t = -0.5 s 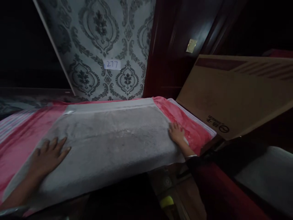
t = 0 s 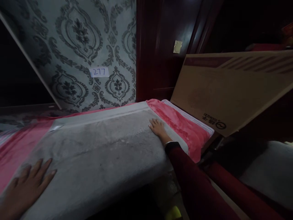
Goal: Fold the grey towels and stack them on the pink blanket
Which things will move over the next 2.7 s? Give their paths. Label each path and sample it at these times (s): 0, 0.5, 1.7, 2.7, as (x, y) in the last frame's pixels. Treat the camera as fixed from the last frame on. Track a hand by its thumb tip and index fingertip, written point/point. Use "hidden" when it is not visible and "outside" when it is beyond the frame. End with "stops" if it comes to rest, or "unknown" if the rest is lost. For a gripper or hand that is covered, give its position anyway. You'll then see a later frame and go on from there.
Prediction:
right hand: (149, 126)/(149, 121) (148, 117)/(148, 114) unknown

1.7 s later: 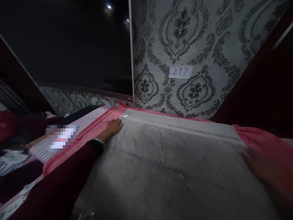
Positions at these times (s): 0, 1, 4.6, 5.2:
grey towel: (172, 164) (172, 164) (158, 188) (157, 153)
left hand: (123, 124)/(122, 121) (126, 119)/(122, 116) (93, 143)/(96, 138) unknown

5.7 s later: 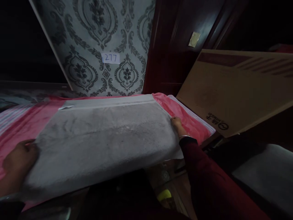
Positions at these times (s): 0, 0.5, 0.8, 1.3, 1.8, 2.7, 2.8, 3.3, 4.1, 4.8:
right hand: (169, 117)/(169, 120) (171, 119)/(170, 119) (171, 121)/(171, 118) (171, 121)/(171, 119) (171, 121)/(171, 119) (166, 123)/(165, 121) (157, 125)/(155, 123) (115, 133)/(112, 133) (102, 137)/(102, 135) (104, 132)/(102, 135)

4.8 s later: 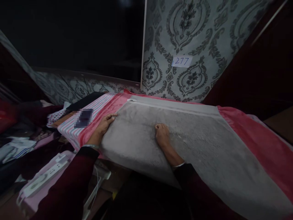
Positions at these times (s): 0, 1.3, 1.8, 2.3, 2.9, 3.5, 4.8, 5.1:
grey towel: (167, 133) (167, 132) (167, 131) (164, 130) (164, 128) (163, 127) (165, 127) (167, 129)
left hand: (116, 120)/(117, 117) (140, 122)/(139, 125) (140, 121)/(140, 123) (144, 125)/(139, 126) (143, 121)/(138, 123) (143, 121)/(138, 124) (159, 130)/(156, 130) (159, 127)/(155, 130)
right hand: (157, 127)/(154, 129) (157, 125)/(154, 127) (157, 125)/(155, 127) (155, 124)/(154, 126) (178, 138)/(180, 128) (181, 132)/(179, 133) (181, 129)/(178, 127) (210, 132)/(205, 129)

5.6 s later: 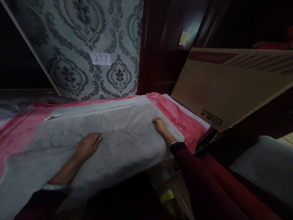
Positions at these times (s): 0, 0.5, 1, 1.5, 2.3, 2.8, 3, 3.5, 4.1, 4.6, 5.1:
right hand: (154, 123)/(152, 123) (155, 119)/(154, 121) (155, 120)/(153, 120) (153, 124)/(151, 125) (157, 119)/(154, 120) (163, 122)/(159, 119) (164, 121)/(162, 116) (167, 117)/(164, 116) (167, 122)/(165, 120) (167, 120)/(166, 121) (150, 127)/(149, 125)

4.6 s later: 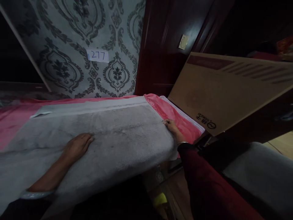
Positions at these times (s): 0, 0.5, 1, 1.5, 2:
grey towel: (104, 133) (105, 133) (108, 138) (107, 142) (106, 143)
left hand: (93, 139)/(91, 141) (93, 139)/(91, 142) (95, 141)/(92, 144) (48, 158)/(47, 158) (18, 168)/(21, 165)
right hand: (163, 122)/(162, 123) (146, 129)/(145, 127) (149, 127)/(149, 129) (152, 130)/(151, 130) (153, 127)/(152, 128)

